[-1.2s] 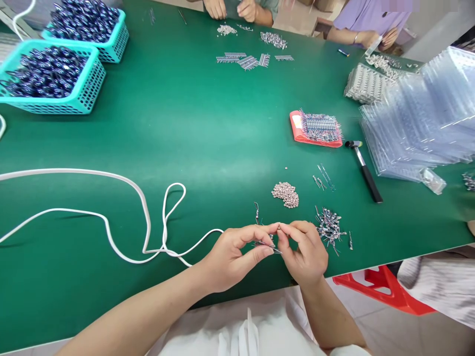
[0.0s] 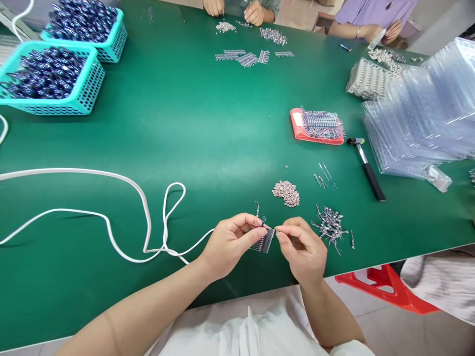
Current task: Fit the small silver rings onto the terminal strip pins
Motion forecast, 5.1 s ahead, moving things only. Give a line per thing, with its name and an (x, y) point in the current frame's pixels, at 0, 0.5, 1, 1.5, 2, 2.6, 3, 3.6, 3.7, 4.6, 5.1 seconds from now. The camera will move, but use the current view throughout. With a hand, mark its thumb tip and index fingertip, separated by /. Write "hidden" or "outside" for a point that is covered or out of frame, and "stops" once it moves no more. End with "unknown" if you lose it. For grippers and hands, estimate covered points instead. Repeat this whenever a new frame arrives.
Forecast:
metal terminal pin strip: (263, 240) (264, 238) (266, 236) (266, 237) (262, 251) (260, 256) (257, 259) (256, 262) (256, 261) (257, 263) (260, 254)
left hand: (269, 230)/(263, 230) (270, 231)/(264, 231) (268, 232)/(266, 232) (267, 233)/(266, 235) (269, 239)/(266, 242) (271, 241)/(265, 243) (270, 240)/(263, 241) (271, 243)/(262, 243) (271, 244)/(263, 243) (271, 248)/(265, 251) (272, 239)/(265, 242)
right hand: (280, 234)/(275, 231) (280, 236)/(275, 231) (279, 235)/(274, 232) (279, 236)/(274, 234) (276, 245)/(273, 243) (276, 245)/(273, 243) (275, 244)/(271, 243) (273, 246)/(271, 245) (273, 246)/(271, 245) (272, 249)/(270, 249) (275, 243)/(273, 242)

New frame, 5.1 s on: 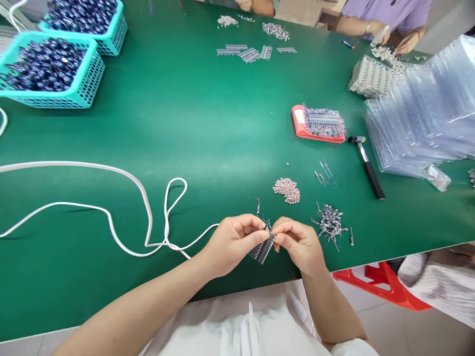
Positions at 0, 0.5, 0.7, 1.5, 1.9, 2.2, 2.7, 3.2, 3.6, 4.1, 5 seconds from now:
metal terminal pin strip: (261, 248) (269, 233) (268, 231) (267, 243) (256, 235) (251, 223) (247, 216) stops
pile of small silver rings: (286, 190) (286, 190) (286, 190) (286, 190) (286, 190) (286, 190) (286, 190) (286, 190) (286, 188) (277, 197) (276, 196)
left hand: (273, 234)/(267, 237) (270, 234)/(271, 233) (270, 234)/(274, 233) (267, 237)/(268, 242) (261, 225)/(258, 230) (257, 212)/(252, 215) (251, 205)/(246, 207) stops
right hand: (277, 238)/(274, 238) (279, 241)/(278, 234) (280, 239)/(280, 233) (278, 239)/(277, 240) (281, 229)/(279, 234) (279, 229)/(270, 225) (259, 239)/(246, 227) (313, 219)/(308, 202) (293, 197)/(291, 178) (291, 220)/(283, 205) (277, 223)/(271, 219)

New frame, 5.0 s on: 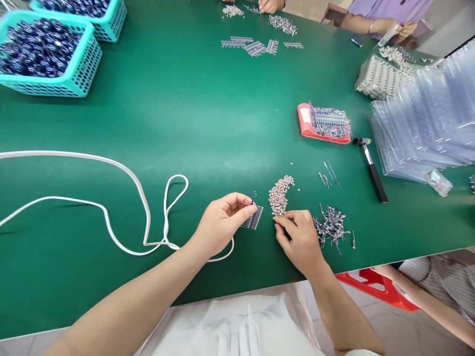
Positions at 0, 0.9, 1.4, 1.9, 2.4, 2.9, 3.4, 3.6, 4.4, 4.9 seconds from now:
metal terminal pin strip: (252, 217) (253, 217) (253, 217) (255, 219) (267, 241) (273, 244) (280, 252) (280, 252) (270, 238) (271, 234)
right hand: (280, 225)/(274, 220) (284, 224)/(278, 220) (282, 225)/(275, 218) (277, 221)/(273, 221) (286, 228)/(282, 228) (290, 228)/(288, 227) (291, 229)/(292, 227) (290, 229)/(291, 227) (284, 233)/(282, 232) (283, 233)/(280, 230)

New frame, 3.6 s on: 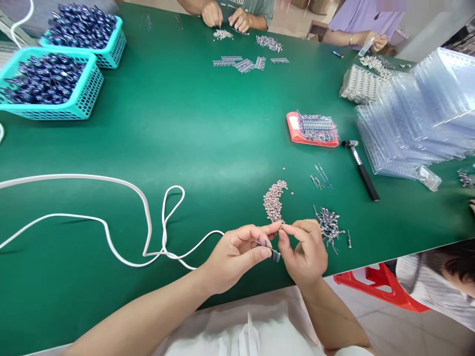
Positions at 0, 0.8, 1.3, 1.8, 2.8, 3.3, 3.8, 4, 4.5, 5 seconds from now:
metal terminal pin strip: (272, 252) (263, 240) (264, 236) (264, 239) (262, 251) (262, 254) (261, 249) (264, 243) (268, 254) (254, 234)
terminal pin with silver ring: hidden hidden hidden hidden hidden hidden hidden hidden (274, 245) (294, 228)
left hand: (272, 250)/(271, 251) (266, 230)/(260, 229) (266, 231)/(262, 231) (265, 235)/(263, 238) (266, 242)/(264, 249) (266, 244)/(265, 252) (266, 241)/(263, 246) (267, 239)/(265, 233) (270, 248)/(271, 255) (257, 223)/(254, 229)
right hand: (283, 231)/(283, 229) (277, 235)/(275, 234) (276, 235)/(273, 233) (275, 239)/(272, 238) (273, 245)/(270, 243) (271, 249)/(270, 246) (272, 243)/(269, 241) (276, 237)/(275, 238) (279, 250)/(276, 249) (305, 231)/(302, 232)

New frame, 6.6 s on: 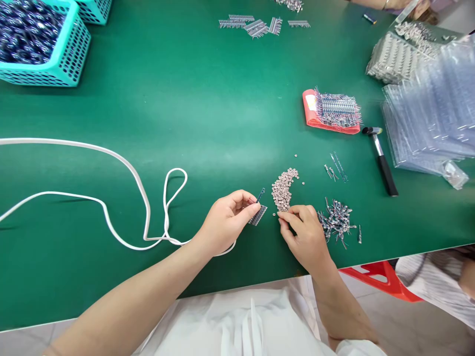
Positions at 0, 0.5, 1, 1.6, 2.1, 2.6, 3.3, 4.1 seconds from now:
metal terminal pin strip: (258, 215) (258, 215) (258, 215) (258, 216) (258, 222) (274, 242) (268, 237) (269, 234)
left hand: (261, 205)/(257, 208) (262, 205)/(257, 208) (261, 206)/(258, 208) (262, 205)/(257, 208) (266, 211)/(260, 214) (276, 231)/(271, 232) (275, 225)/(267, 227) (276, 223)/(267, 223)
right hand: (285, 219)/(277, 215) (283, 220)/(278, 215) (278, 217)/(274, 218) (277, 218)/(274, 217) (281, 217)/(277, 219) (288, 227)/(289, 226) (287, 228)/(282, 225) (283, 231)/(279, 229)

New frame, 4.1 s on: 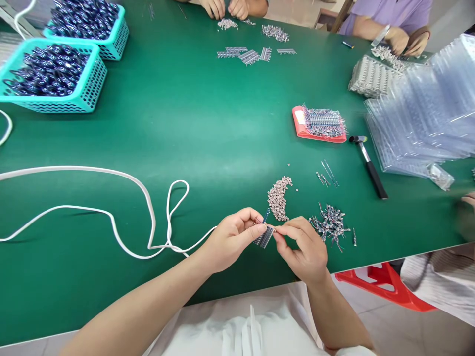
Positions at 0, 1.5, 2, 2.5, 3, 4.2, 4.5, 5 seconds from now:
metal terminal pin strip: (264, 236) (268, 233) (269, 232) (267, 239) (265, 247) (266, 250) (269, 246) (273, 245)
left hand: (270, 225)/(263, 227) (270, 228)/(266, 228) (268, 227)/(265, 228) (268, 231)/(266, 236) (269, 237)/(266, 241) (270, 240)/(268, 249) (272, 237)/(269, 241) (275, 242)/(275, 247)
right hand: (279, 234)/(274, 232) (280, 232)/(276, 231) (279, 231)/(276, 230) (277, 235)/(275, 236) (277, 240)/(275, 238) (274, 246)/(273, 243) (279, 238)/(276, 239) (284, 243)/(281, 243)

